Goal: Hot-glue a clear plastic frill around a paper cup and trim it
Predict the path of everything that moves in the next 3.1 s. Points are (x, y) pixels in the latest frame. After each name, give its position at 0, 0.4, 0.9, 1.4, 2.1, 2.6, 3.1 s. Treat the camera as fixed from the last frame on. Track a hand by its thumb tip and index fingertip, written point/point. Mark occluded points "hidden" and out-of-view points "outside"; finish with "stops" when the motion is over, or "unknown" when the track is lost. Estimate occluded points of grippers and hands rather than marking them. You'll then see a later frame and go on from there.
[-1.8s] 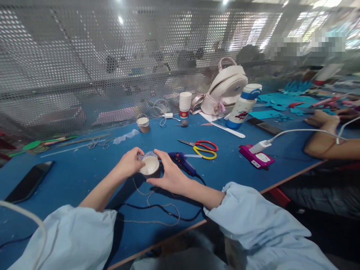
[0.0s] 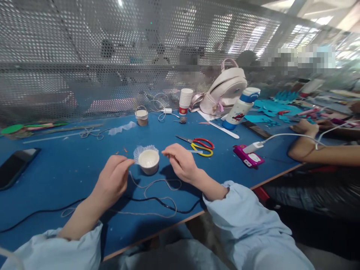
left hand: (126, 167)/(136, 162) (126, 170)/(133, 168) (89, 151)/(92, 162) (116, 155)/(112, 166) (79, 156)/(77, 159) (91, 164)/(84, 158) (92, 163)/(88, 155)
right hand: (171, 155)/(161, 155) (164, 164)/(155, 162) (164, 168)/(154, 165) (150, 173)/(144, 175) (134, 180)/(134, 182) (119, 179)/(130, 182) (94, 173)/(103, 174)

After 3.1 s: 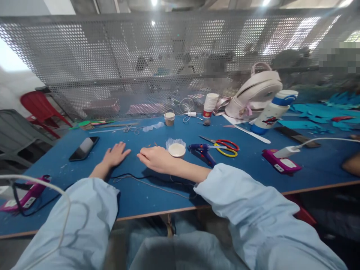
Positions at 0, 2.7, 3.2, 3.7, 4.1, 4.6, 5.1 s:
right hand: (139, 155)/(142, 158) (145, 134)/(145, 137) (187, 138)/(187, 138) (187, 144)/(184, 145) (180, 156)/(172, 150) (180, 153)/(173, 149) (177, 157)/(176, 160)

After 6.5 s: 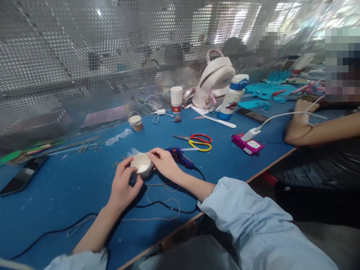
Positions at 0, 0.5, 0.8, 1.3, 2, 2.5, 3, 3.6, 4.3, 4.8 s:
paper cup with clear plastic frill: (142, 164) (140, 169) (142, 168) (140, 170) (141, 167) (140, 166) (138, 168) (137, 165) (136, 170) (135, 171)
left hand: (139, 173)/(139, 171) (138, 172)/(141, 164) (137, 173)/(144, 163) (138, 174)/(141, 162) (146, 172)/(142, 160) (143, 173)/(143, 162) (137, 180)/(131, 155) (140, 175)/(139, 176) (127, 174)/(134, 167) (129, 177)/(134, 167)
right hand: (148, 154)/(147, 157) (144, 158)/(143, 159) (143, 154)/(145, 160) (143, 154)/(148, 162) (148, 159)/(148, 160) (152, 167)/(140, 155) (151, 176)/(141, 160) (145, 175)/(142, 165) (147, 169)/(139, 168) (148, 171)/(141, 171)

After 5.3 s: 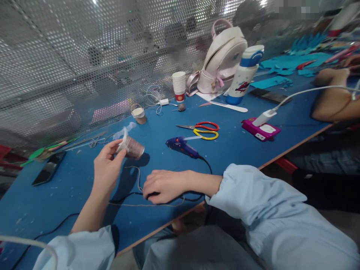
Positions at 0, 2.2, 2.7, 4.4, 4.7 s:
paper cup with clear plastic frill: (132, 148) (99, 150) (79, 152) (137, 158) (137, 160)
long piece of twine: (143, 195) (112, 167) (127, 180) (179, 113) (183, 114)
left hand: (127, 149)/(122, 140) (97, 155)/(93, 145) (74, 157)/(64, 146) (138, 164)/(140, 156) (141, 167)/(140, 158)
right hand: (149, 197)/(147, 199) (105, 121)/(119, 129) (121, 174)/(122, 178) (186, 78)/(183, 81) unknown

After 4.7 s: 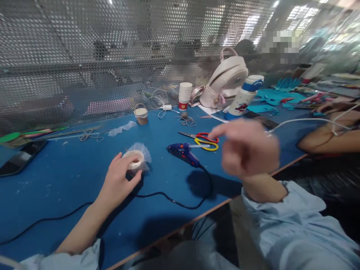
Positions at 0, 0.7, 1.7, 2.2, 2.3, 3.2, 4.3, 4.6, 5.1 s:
left hand: (139, 169)/(140, 159) (137, 171)/(143, 162) (136, 170)/(136, 166) (133, 173)/(135, 172) (133, 174)/(135, 173) (136, 174)/(136, 175) (134, 172)/(134, 175) (134, 172)/(134, 176) (137, 177)/(136, 175)

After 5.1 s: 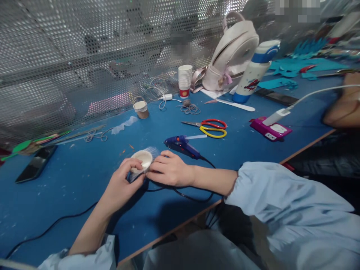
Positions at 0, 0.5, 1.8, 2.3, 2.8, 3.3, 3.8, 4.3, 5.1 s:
paper cup with clear plastic frill: (142, 162) (143, 162) (139, 163) (137, 161) stops
blue hot glue gun: (181, 145) (181, 145) (181, 145) (181, 143) (180, 144) (164, 172) stops
left hand: (143, 173)/(142, 171) (144, 172)/(144, 171) (139, 168)/(135, 167) (139, 168)/(140, 160) (137, 168)/(136, 160) (135, 169)/(131, 163) (136, 169)/(132, 163) (137, 169)/(135, 166) (135, 169)/(135, 167)
right hand: (149, 175)/(150, 175) (151, 172)/(152, 174) (147, 160)/(142, 162) (182, 148)/(185, 142) (174, 151)/(177, 149) (169, 183)/(163, 177) stops

